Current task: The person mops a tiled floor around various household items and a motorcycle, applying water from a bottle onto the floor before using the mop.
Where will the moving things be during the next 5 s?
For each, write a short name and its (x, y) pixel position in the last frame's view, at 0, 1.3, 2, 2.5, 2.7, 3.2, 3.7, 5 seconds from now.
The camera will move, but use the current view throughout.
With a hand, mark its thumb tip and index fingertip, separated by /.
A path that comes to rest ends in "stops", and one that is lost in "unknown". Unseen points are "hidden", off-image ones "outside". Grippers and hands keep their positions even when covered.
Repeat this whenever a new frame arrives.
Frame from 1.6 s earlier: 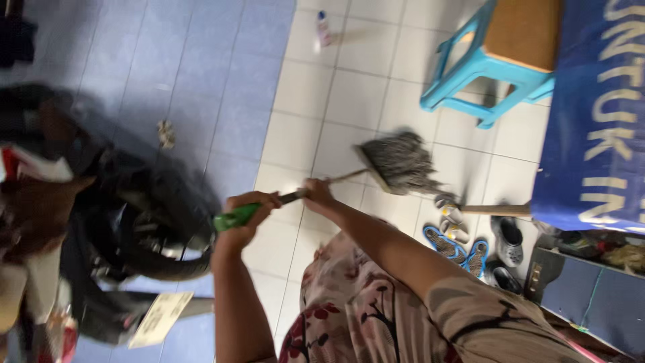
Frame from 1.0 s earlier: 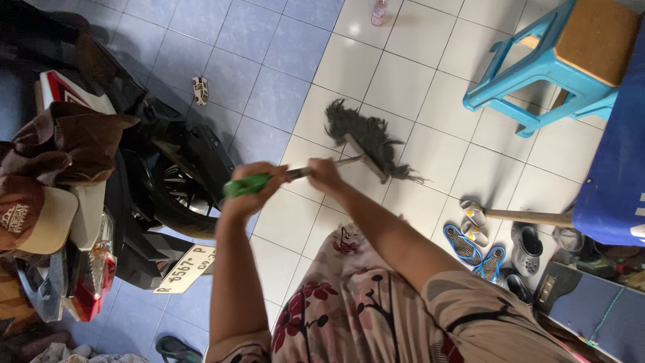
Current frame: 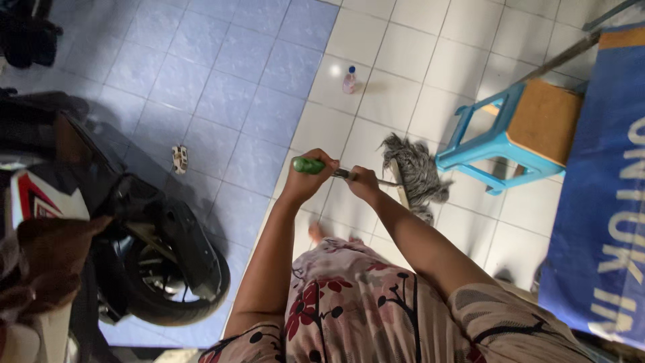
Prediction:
string mop with green grip: (379, 182) (323, 45) (344, 59) (358, 92) (355, 105) (353, 178) (324, 290) outside
clear plastic bottle with blue cap: (349, 81) (348, 74) (361, 75) (377, 61) (371, 79) (349, 154) (290, 309) outside
left hand: (335, 166)/(332, 169) (305, 20)/(308, 27) (331, 41)/(332, 45) (351, 68)/(349, 78) (343, 73)/(339, 84) (315, 148)/(321, 149) (260, 293)/(267, 280) outside
right hand: (344, 178)/(352, 180) (350, 86)/(355, 73) (361, 85)/(367, 75) (372, 72)/(384, 61) (365, 86)/(377, 73) (343, 156)/(347, 138) (281, 300)/(274, 281) outside

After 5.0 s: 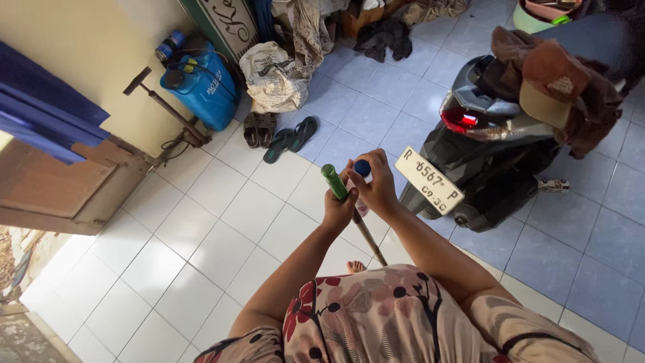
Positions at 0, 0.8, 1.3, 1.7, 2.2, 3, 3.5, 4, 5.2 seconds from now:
string mop with green grip: (360, 224) (305, 74) (345, 15) outside outside outside outside outside (409, 35)
clear plastic bottle with blue cap: (360, 182) (312, 40) outside outside outside outside outside (430, 13) (426, 100)
left hand: (355, 191)/(350, 167) (311, 39)/(309, 18) outside outside outside outside outside outside (415, 48)/(412, 50)
right hand: (347, 174)/(359, 165) (314, 75)/(325, 45) (364, 13)/(379, 2) outside outside outside/(441, 2) outside/(445, 11) (421, 19)/(437, 21) (420, 102)/(434, 111)

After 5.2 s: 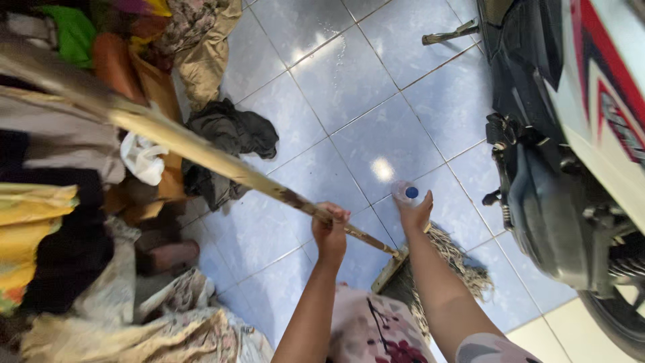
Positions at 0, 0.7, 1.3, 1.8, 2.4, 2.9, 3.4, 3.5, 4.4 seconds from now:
string mop with green grip: (297, 202) (316, 345) outside outside outside (64, 297) (44, 55) (89, 9) outside
left hand: (339, 212)/(334, 212) outside unknown
right hand: (396, 198)/(430, 189) (312, 319)/(323, 305) outside (32, 338)/(42, 316) (128, 349)/(141, 329) (128, 317)/(140, 294) (109, 187)/(128, 163) (133, 164)/(148, 138) (238, 45)/(236, 20)

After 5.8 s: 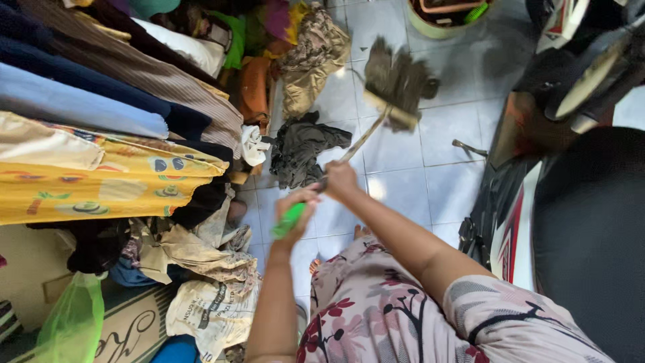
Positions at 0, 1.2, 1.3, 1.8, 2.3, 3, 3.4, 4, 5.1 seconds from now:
string mop with green grip: (353, 150) (333, 204) (324, 224) (372, 243) (361, 267) outside outside outside outside
left hand: (313, 203)/(315, 204) (275, 237)/(276, 243) (255, 259)/(256, 264) (322, 280)/(324, 282) (319, 322)/(321, 321) outside outside outside outside
right hand: (323, 181)/(328, 176) (297, 212)/(303, 209) (283, 226)/(290, 223) (338, 247)/(345, 244) (333, 271)/(338, 267) outside outside outside outside

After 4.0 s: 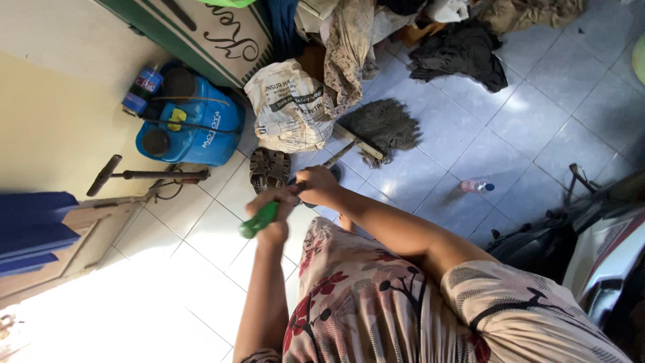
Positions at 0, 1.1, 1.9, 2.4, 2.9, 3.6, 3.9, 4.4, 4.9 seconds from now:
string mop with green grip: (330, 162) (406, 209) (390, 240) (409, 228) (335, 270) (403, 301) (347, 290) (348, 325) outside
left hand: (291, 198)/(291, 200) (395, 266)/(398, 268) (346, 295)/(347, 299) (378, 299)/(379, 297) (261, 309)/(264, 312) (342, 329)/(345, 328) (273, 313)/(279, 314) (283, 362)/outside outside
right hand: (293, 188)/(302, 186) (385, 224)/(388, 223) (355, 254)/(355, 252) (381, 236)/(387, 230) (303, 257)/(304, 252) (373, 281)/(379, 282) (311, 264)/(316, 264) (319, 291)/(321, 287) (343, 340)/(357, 336)

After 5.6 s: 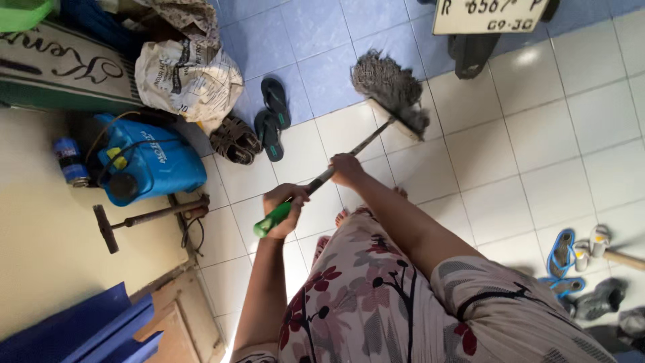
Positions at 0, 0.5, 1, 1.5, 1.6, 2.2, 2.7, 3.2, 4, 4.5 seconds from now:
string mop with green grip: (356, 151) (440, 159) (366, 169) (408, 185) (428, 189) (405, 225) (407, 235) (541, 242) (479, 250) (491, 273)
left hand: (298, 197)/(302, 199) (402, 203)/(404, 198) (311, 199)/(319, 198) (363, 220)/(370, 221) (390, 232)/(396, 232) (364, 281)/(369, 278) (351, 272)/(361, 272) (500, 270)/(506, 267) (458, 250)/(457, 252) (479, 275)/(471, 278)
right hand: (331, 168)/(333, 169) (411, 179)/(422, 164) (323, 178)/(328, 176) (369, 193)/(374, 188) (392, 199)/(396, 193) (361, 223)/(362, 219) (357, 230)/(361, 226) (487, 237)/(491, 235) (422, 213)/(426, 223) (439, 235)/(441, 237)

